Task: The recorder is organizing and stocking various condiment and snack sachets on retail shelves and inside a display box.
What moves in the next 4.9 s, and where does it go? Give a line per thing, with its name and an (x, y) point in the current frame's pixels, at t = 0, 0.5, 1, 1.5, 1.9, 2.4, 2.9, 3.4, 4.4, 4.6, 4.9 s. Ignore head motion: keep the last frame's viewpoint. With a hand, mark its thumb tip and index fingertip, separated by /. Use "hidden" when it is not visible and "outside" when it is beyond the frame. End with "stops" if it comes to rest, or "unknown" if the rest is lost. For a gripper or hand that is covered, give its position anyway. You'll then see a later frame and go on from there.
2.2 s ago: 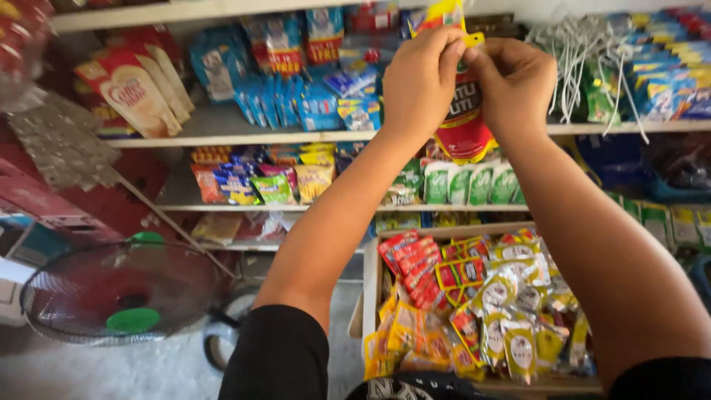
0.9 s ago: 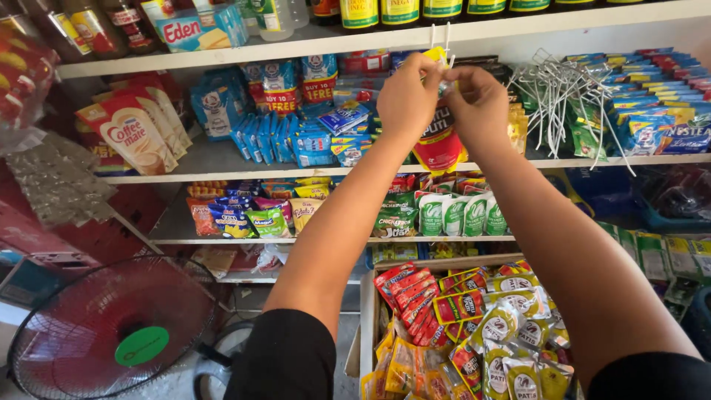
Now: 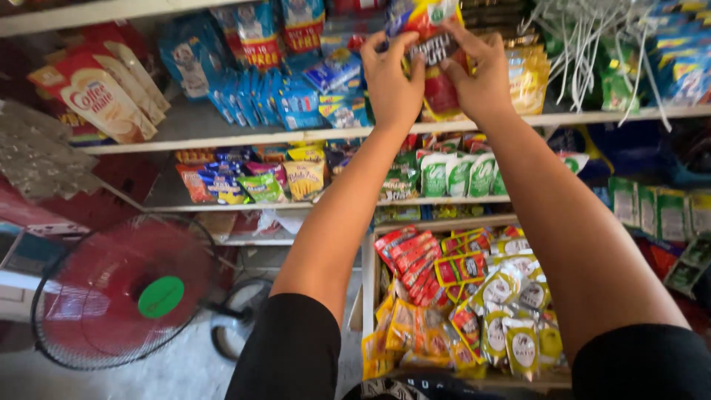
red and yellow Datu Puti pouch: (437, 61) hidden hidden hidden hidden hidden (405, 51) hidden hidden hidden hidden
red and yellow Datu Puti pouch: (467, 330) (467, 330) (467, 330) (451, 344) (443, 335) (446, 285) (425, 177) (415, 69) (420, 73) stops
left hand: (418, 59)/(412, 40) (449, 165)/(448, 148) (462, 289)/(460, 278) (440, 344)/(434, 333) (434, 324)/(431, 327) (436, 267)/(434, 263) (426, 103)/(423, 92) outside outside outside outside
right hand: (444, 71)/(446, 27) (455, 164)/(456, 146) (473, 282)/(471, 276) (462, 332)/(460, 322) (453, 323)/(454, 310) (448, 264)/(446, 259) (448, 97)/(446, 98) outside (446, 21)/outside (442, 48)/(441, 11) (439, 51)/(440, 9)

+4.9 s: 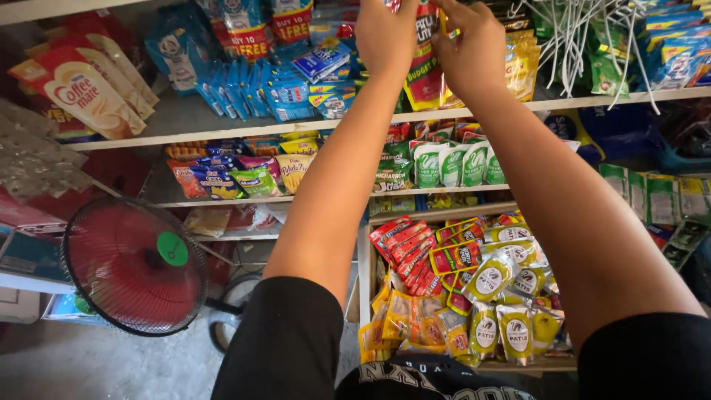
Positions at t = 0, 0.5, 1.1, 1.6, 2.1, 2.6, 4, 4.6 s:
red and yellow Datu Puti pouch: (424, 58) (436, 82) hidden hidden hidden hidden hidden hidden
red and yellow Datu Puti pouch: (454, 258) (454, 258) (454, 258) (461, 262) (452, 270) (449, 267) (416, 25) (406, 38)
left hand: outside (428, 61)/(394, 56) (463, 224)/(457, 218) (450, 270)/(447, 251) (448, 286)/(438, 276) (449, 269)/(439, 258) outside outside
right hand: (439, 41)/(440, 2) (443, 84)/(449, 79) (477, 217)/(475, 213) (479, 282)/(478, 272) (470, 286)/(469, 278) (458, 258)/(455, 256) outside outside

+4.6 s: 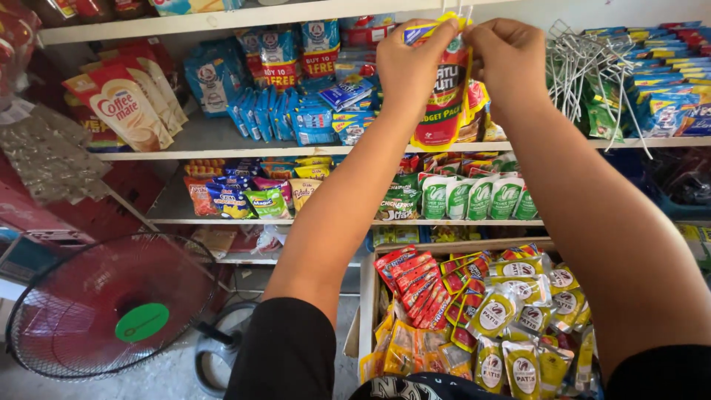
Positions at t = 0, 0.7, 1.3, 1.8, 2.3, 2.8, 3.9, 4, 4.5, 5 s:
red and yellow Datu Puti pouch: (440, 89) (447, 78) (452, 91) hidden hidden hidden hidden hidden (424, 96) hidden
red and yellow Datu Puti pouch: (467, 302) (467, 302) (467, 302) (467, 302) (467, 302) (457, 312) (463, 280) (462, 272) (462, 157) (435, 78)
left hand: (449, 25)/(446, 27) (452, 31)/(414, 18) (448, 80)/(450, 54) (449, 148)/(451, 122) (465, 274)/(465, 260) (450, 332)/(447, 325) (459, 271)/(450, 259) (456, 258)/(451, 249) (457, 123)/(451, 116) (424, 11)/(416, 10)
right hand: (472, 31)/(466, 41) (460, 78)/(465, 38) (454, 88)/(455, 52) (467, 155)/(465, 132) (479, 268)/(474, 264) (465, 332)/(462, 320) (473, 263)/(468, 266) (473, 255)/(468, 258) (471, 124)/(464, 129) unknown

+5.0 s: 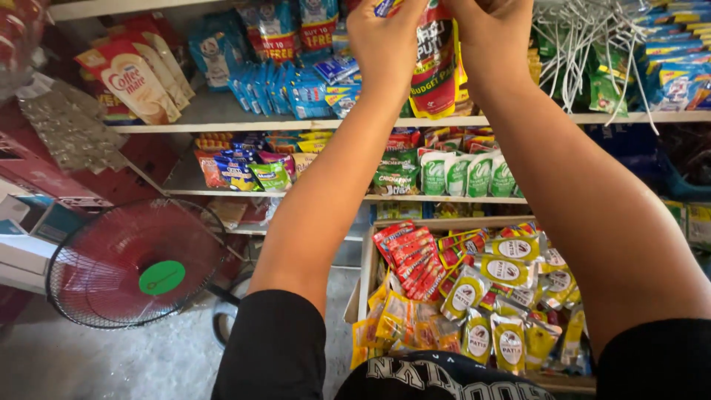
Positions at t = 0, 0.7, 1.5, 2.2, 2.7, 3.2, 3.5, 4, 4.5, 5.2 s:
red and yellow Datu Puti pouch: (433, 58) (431, 53) (436, 65) (451, 65) (451, 77) hidden hidden hidden hidden hidden
red and yellow Datu Puti pouch: hidden hidden hidden hidden hidden hidden hidden hidden (449, 296) (466, 283)
left hand: outside outside (427, 11)/(425, 15) (445, 73)/(441, 18) (446, 84)/(448, 41) (480, 178)/(486, 154) (479, 253)/(479, 242) (445, 309)/(444, 301) (449, 313)/(439, 309) (460, 296)/(450, 291)

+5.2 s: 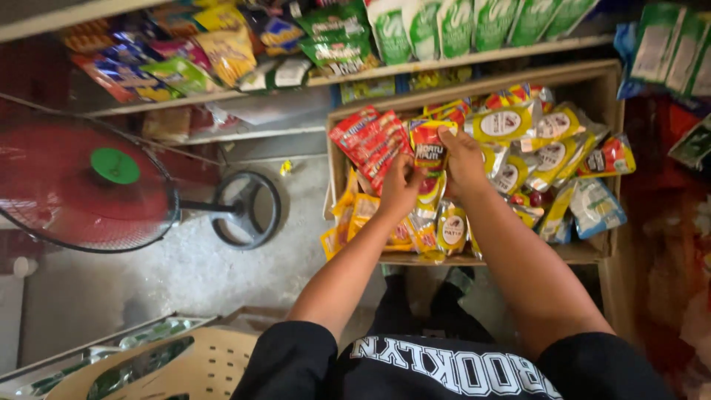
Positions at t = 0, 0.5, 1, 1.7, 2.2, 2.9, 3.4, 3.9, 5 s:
red and yellow Datu Puti pouch: (429, 153) (398, 120) outside outside outside outside outside hidden hidden
left hand: (423, 167)/(413, 163) (379, 78)/(376, 78) outside unknown
right hand: (443, 127)/(436, 133) (398, 83)/(397, 91) outside unknown

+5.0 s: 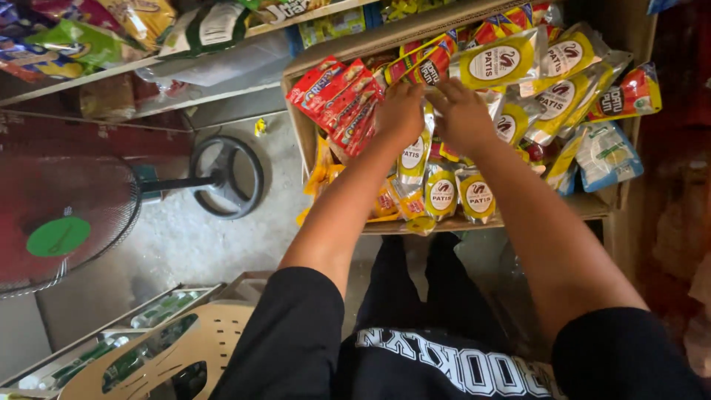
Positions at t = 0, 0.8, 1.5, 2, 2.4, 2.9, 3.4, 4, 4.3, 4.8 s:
red and yellow Datu Puti pouch: (425, 69) (426, 66) (400, 125) (292, 76) hidden hidden hidden hidden hidden hidden
left hand: (420, 107)/(422, 85) (416, 96)/(404, 84) (418, 123)/(393, 100) outside unknown
right hand: (438, 119)/(428, 93) (442, 136)/(437, 99) (431, 84)/(428, 86) outside unknown

